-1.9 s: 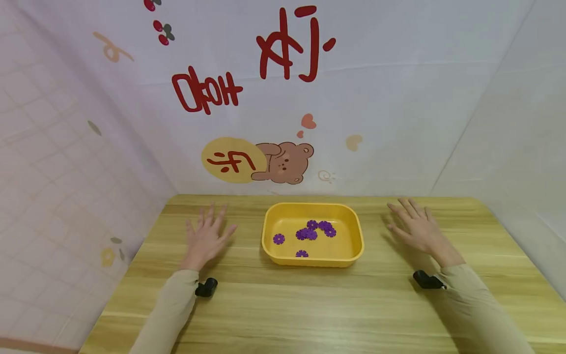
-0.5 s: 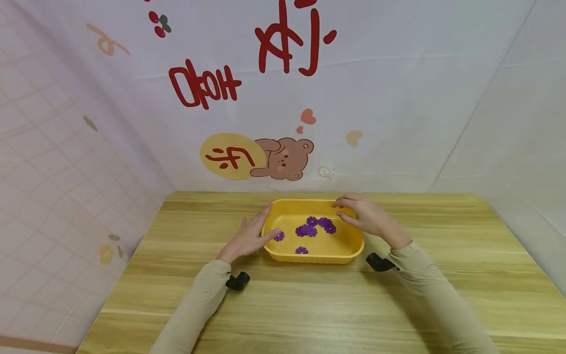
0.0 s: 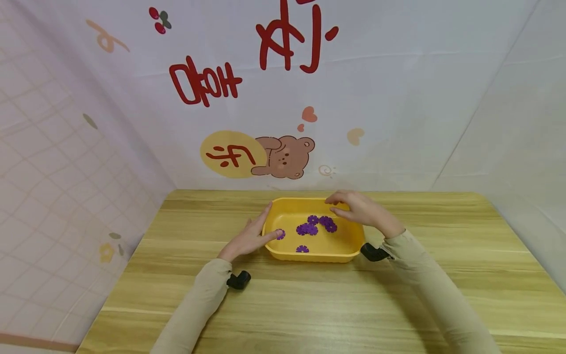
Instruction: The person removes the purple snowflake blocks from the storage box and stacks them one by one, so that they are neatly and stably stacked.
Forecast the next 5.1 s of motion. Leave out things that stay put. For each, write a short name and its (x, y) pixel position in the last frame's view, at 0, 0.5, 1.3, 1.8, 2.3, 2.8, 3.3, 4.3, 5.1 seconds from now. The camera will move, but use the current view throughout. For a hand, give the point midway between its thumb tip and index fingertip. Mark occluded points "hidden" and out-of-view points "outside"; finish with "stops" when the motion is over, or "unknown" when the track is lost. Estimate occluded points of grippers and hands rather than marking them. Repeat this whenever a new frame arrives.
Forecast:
purple snowflake block: (313, 219) (313, 219) (313, 219) (303, 221) (301, 221) stops
right hand: (329, 208) (322, 206) (320, 219) (314, 225) (311, 225) (307, 228) (307, 230) (305, 228) (306, 223)

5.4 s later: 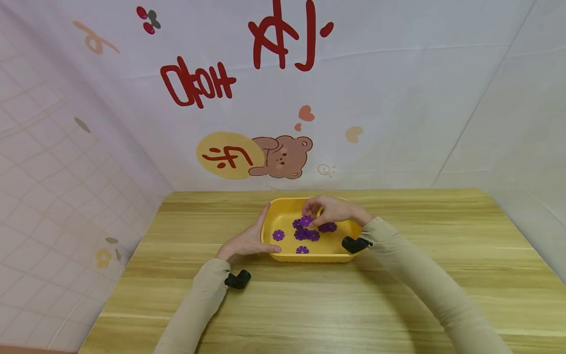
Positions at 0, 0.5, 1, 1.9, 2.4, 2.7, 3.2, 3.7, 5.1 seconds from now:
purple snowflake block: (306, 221) (315, 218) (328, 216) (355, 206) (368, 206) (375, 207) (382, 210) (384, 219) (385, 219)
right hand: (307, 223) (315, 220) (330, 218) (356, 210) (370, 208) (378, 209) (386, 213) (387, 221) (387, 212)

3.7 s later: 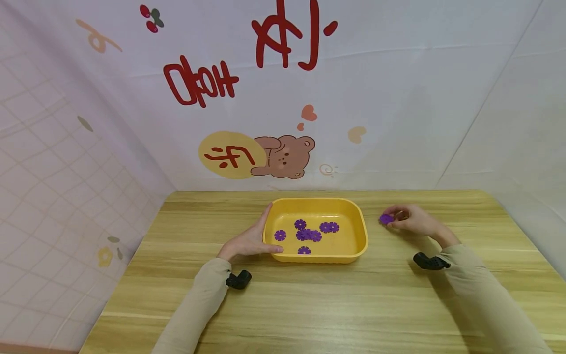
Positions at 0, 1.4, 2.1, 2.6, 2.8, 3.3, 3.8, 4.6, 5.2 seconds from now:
right hand: (390, 222) (389, 213) (370, 206) (352, 202) (344, 200) (327, 200) (317, 210) (312, 227) (313, 235)

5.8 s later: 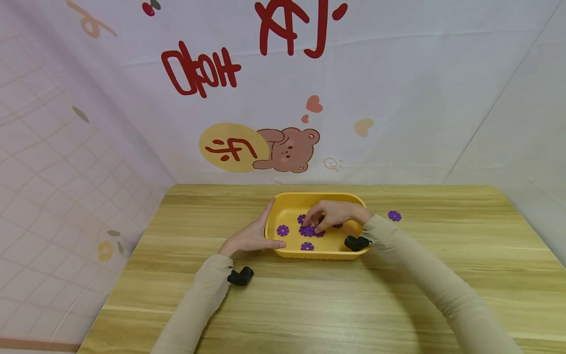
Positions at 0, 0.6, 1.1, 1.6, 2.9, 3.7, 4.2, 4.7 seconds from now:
purple snowflake block: (310, 230) (308, 232) (307, 232) (305, 230) (306, 212) (333, 201) (358, 196) (376, 200)
right hand: (310, 231) (308, 236) (306, 237) (304, 234) (306, 214) (332, 204) (359, 199) (377, 202)

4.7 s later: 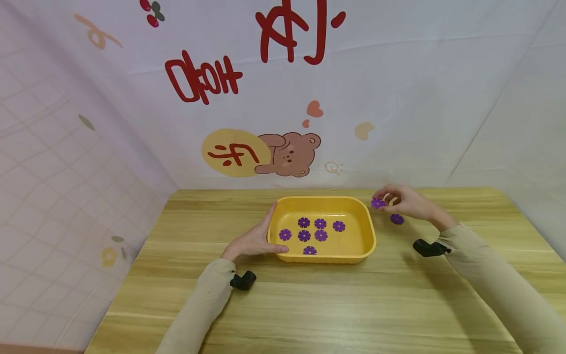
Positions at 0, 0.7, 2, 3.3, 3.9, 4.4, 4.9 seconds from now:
purple snowflake block: (378, 203) (394, 211) (397, 218) stops
right hand: (379, 205) (395, 213) (398, 220) (399, 216) (371, 200) (339, 199) (315, 208)

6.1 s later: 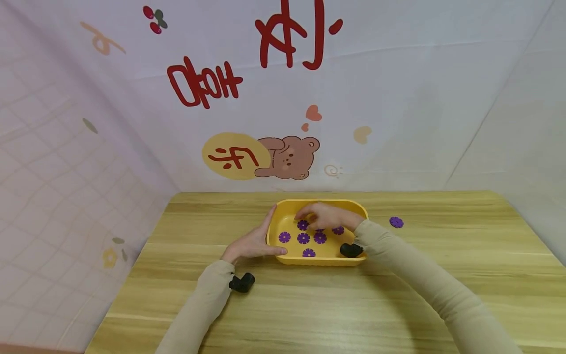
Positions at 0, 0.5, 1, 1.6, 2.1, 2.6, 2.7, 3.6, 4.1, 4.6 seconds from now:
purple snowflake block: (302, 225) (303, 226) (302, 229) (301, 231) (299, 227) (301, 220) (303, 218) (324, 206) (347, 197) (373, 194)
right hand: (301, 225) (302, 230) (301, 232) (300, 233) (298, 231) (301, 224) (303, 222) (323, 209) (347, 199) (375, 196)

